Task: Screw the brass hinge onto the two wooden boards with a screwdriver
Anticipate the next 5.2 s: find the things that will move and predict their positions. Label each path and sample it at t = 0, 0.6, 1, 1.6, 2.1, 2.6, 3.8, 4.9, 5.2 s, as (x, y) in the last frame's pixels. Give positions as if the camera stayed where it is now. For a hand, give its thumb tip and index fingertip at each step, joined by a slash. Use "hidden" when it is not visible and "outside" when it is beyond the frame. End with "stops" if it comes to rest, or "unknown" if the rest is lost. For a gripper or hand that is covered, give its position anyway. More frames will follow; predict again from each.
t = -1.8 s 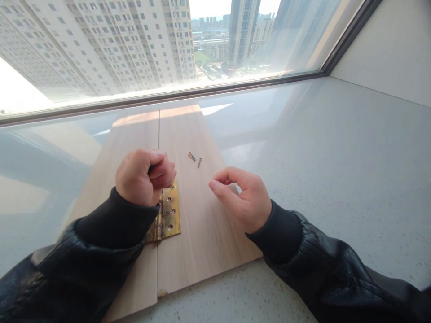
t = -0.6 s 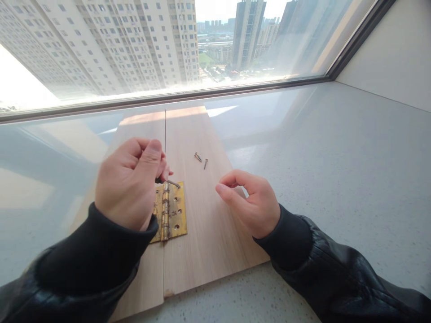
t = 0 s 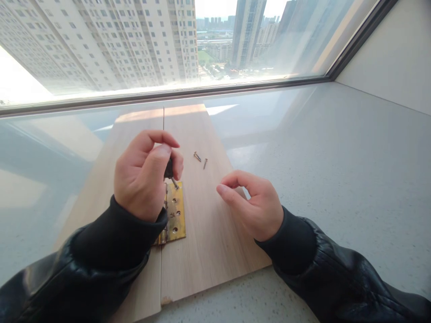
black-handled screwdriver: (169, 170) hidden hidden (174, 169) (163, 172) (164, 179) (182, 175) (167, 184) (175, 175)
small metal screw: (176, 186) (177, 188) (172, 189) (165, 191) (151, 195) (151, 192) (167, 190) (157, 192) (164, 191)
left hand: (168, 146)/(176, 145) (194, 141)/(166, 168) (177, 138)/(181, 161) (187, 140)/(193, 144) (102, 121)/(156, 136) (100, 137)/(130, 155) (124, 149)/(133, 157) (129, 153)/(137, 160) (129, 153)/(137, 160)
right hand: (221, 186)/(222, 193) (221, 186)/(223, 193) (221, 187)/(222, 194) (204, 174)/(200, 154) (170, 170)/(179, 169) (155, 172)/(188, 172) (181, 180)/(192, 172) (168, 175)/(179, 179) (173, 170)/(188, 171)

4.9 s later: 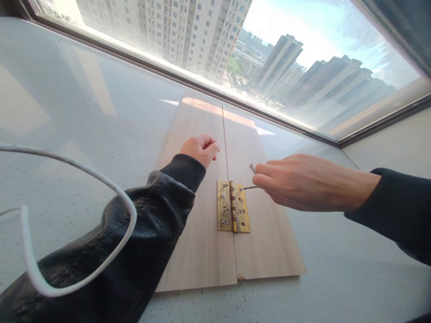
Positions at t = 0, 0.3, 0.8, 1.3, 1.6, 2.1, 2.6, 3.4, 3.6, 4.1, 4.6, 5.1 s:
black-handled screwdriver: (257, 187) (260, 182) (262, 182) (267, 181) (262, 186) (259, 182) (261, 180) (265, 184) (261, 179) (262, 182) (264, 184) (259, 183)
right hand: (266, 182)/(272, 188) (270, 179)/(272, 183) (259, 189)/(277, 188) (270, 184)/(276, 183) (272, 186)/(278, 191) (254, 185)/(269, 187) (265, 185)/(277, 181) (262, 188)/(277, 186) (271, 183)/(281, 182) (258, 184)/(281, 187) (266, 186)/(275, 187) (254, 188)/(274, 188)

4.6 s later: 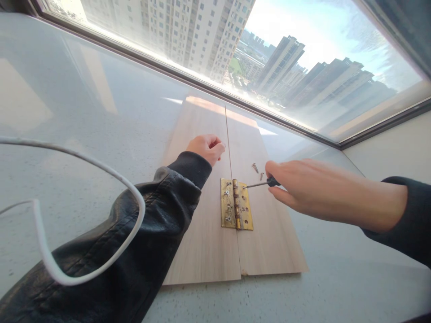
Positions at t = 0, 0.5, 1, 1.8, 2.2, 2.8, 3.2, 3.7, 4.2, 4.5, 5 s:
black-handled screwdriver: (268, 182) (262, 182) (261, 183) (274, 174) (286, 182) (265, 198) (261, 207) (266, 196) (266, 200) (262, 196) (262, 198)
small metal screw: (261, 177) hidden hidden (260, 177) (268, 186) (247, 196) stops
right hand: (270, 184)/(279, 186) (258, 187)/(277, 186) (254, 177)/(283, 186) (262, 174)/(265, 172) (269, 179)/(270, 183) (253, 196)/(252, 194) (249, 202)/(245, 199) (254, 195)/(251, 196) (251, 198)/(249, 196) (247, 196)/(249, 194) (247, 198)/(248, 197)

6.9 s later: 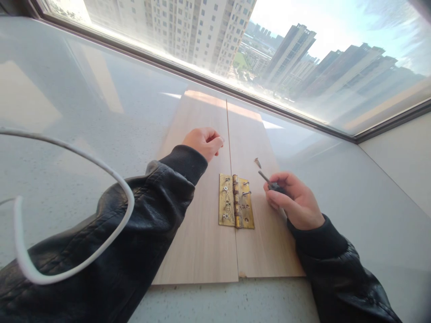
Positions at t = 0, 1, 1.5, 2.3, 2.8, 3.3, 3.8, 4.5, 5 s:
black-handled screwdriver: (272, 185) (287, 193) (277, 185) (278, 189) (279, 189) (274, 189) (285, 186) (282, 187) (280, 191)
right hand: (270, 191)/(269, 184) (283, 198)/(282, 193) (282, 191)/(265, 175) (281, 197)/(272, 178) (276, 195)/(274, 185) (270, 192)/(273, 191) (282, 194)/(282, 184) (283, 196)/(283, 187) (292, 197)/(274, 190)

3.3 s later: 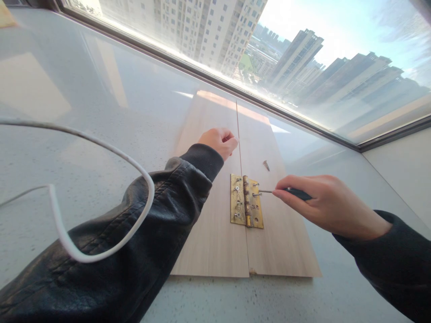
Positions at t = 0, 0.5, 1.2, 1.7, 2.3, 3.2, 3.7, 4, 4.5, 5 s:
black-handled screwdriver: (286, 192) (297, 189) (294, 190) (292, 194) (293, 192) (293, 190) (293, 192) (294, 191) (292, 190) (287, 192)
right hand: (282, 194)/(284, 194) (293, 197)/(293, 188) (295, 198)/(294, 190) (304, 200)/(287, 192) (286, 198)/(288, 191) (295, 197)/(295, 185) (287, 201)/(288, 178) (288, 196)/(293, 187) (291, 194)/(292, 181) (277, 185)/(284, 190)

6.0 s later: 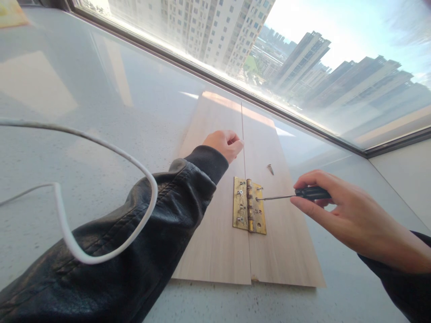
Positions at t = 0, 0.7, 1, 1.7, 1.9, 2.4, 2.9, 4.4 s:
right hand: (293, 201)/(296, 190) (299, 206)/(298, 200) (291, 206)/(299, 197) (305, 209)/(295, 203) (302, 208)/(294, 203) (294, 207)/(293, 195) (302, 211)/(286, 202) unknown

